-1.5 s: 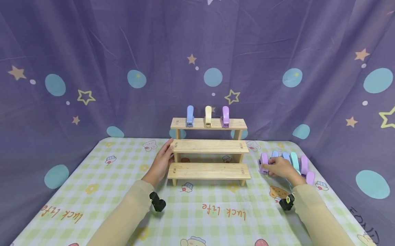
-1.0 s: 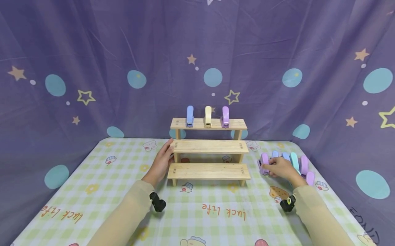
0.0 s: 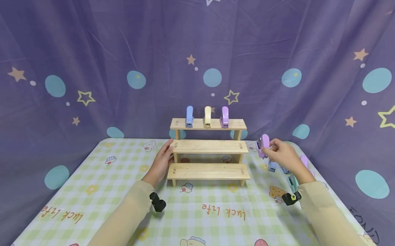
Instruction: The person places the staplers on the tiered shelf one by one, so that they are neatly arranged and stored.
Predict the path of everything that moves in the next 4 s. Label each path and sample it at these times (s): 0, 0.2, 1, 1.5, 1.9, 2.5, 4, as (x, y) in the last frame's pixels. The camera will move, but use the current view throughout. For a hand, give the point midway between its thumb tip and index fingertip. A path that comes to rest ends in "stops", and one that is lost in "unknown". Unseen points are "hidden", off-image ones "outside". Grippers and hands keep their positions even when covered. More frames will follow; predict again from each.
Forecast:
purple stapler: (264, 146) (259, 143) (222, 141) (198, 141) (188, 140) (181, 139) (180, 140)
right hand: (260, 149) (255, 147) (219, 146) (195, 145) (184, 144) (176, 143) (181, 143)

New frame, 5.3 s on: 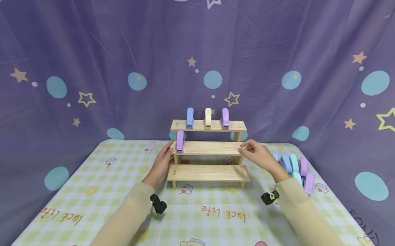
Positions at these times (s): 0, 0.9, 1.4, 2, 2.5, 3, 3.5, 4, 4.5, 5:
blue stapler: (275, 158) (275, 158) (273, 163) (273, 162) (272, 162) (272, 161) (270, 153) (264, 145) (245, 143) (221, 143)
right hand: (235, 148) (268, 153) (272, 158) (268, 163) (268, 165) (268, 162) (266, 153) (260, 145) (242, 143) (218, 144)

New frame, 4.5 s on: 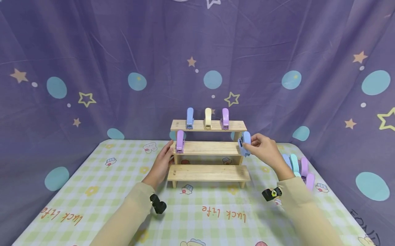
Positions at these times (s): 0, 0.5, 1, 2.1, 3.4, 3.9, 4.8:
blue stapler: (245, 143) (221, 143) (203, 143) (197, 141) stops
right hand: (242, 143) (218, 144) (199, 144) (193, 141) (209, 145) (235, 152) (283, 168)

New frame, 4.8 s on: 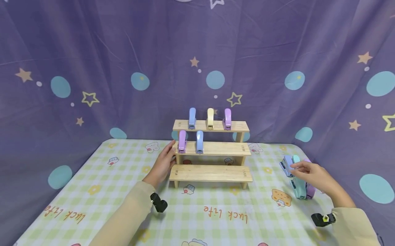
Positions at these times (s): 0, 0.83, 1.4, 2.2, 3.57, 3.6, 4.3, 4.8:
mint green stapler: (299, 187) (299, 186) (298, 186) (297, 185) (273, 161) (272, 160) (248, 148) (231, 144)
right hand: (285, 169) (297, 179) (296, 182) (293, 182) (270, 158) (269, 157) (245, 146) (227, 143)

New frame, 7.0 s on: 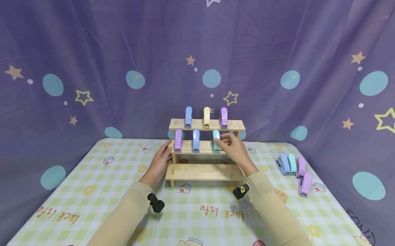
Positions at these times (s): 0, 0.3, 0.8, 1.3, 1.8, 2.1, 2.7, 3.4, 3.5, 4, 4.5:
purple stapler: (305, 184) (305, 184) (305, 184) (305, 184) (305, 184) (305, 184) (305, 185) (305, 185) (305, 185) (309, 183) (300, 171)
right hand: (214, 138) (219, 140) (236, 145) (264, 155) (293, 168) (301, 174) (304, 182) (301, 185) (301, 185) (304, 181) (294, 171)

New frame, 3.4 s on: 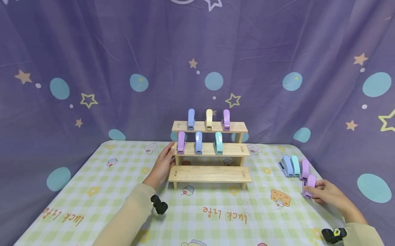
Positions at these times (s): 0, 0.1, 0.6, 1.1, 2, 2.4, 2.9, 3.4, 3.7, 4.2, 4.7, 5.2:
purple stapler: (309, 187) (309, 187) (313, 184) (303, 172) (263, 151) (248, 146) (239, 143) stops
right hand: (305, 187) (305, 187) (308, 183) (298, 173) (259, 152) (244, 147) (235, 144) (233, 143) (233, 144) (233, 143) (238, 141) (252, 146)

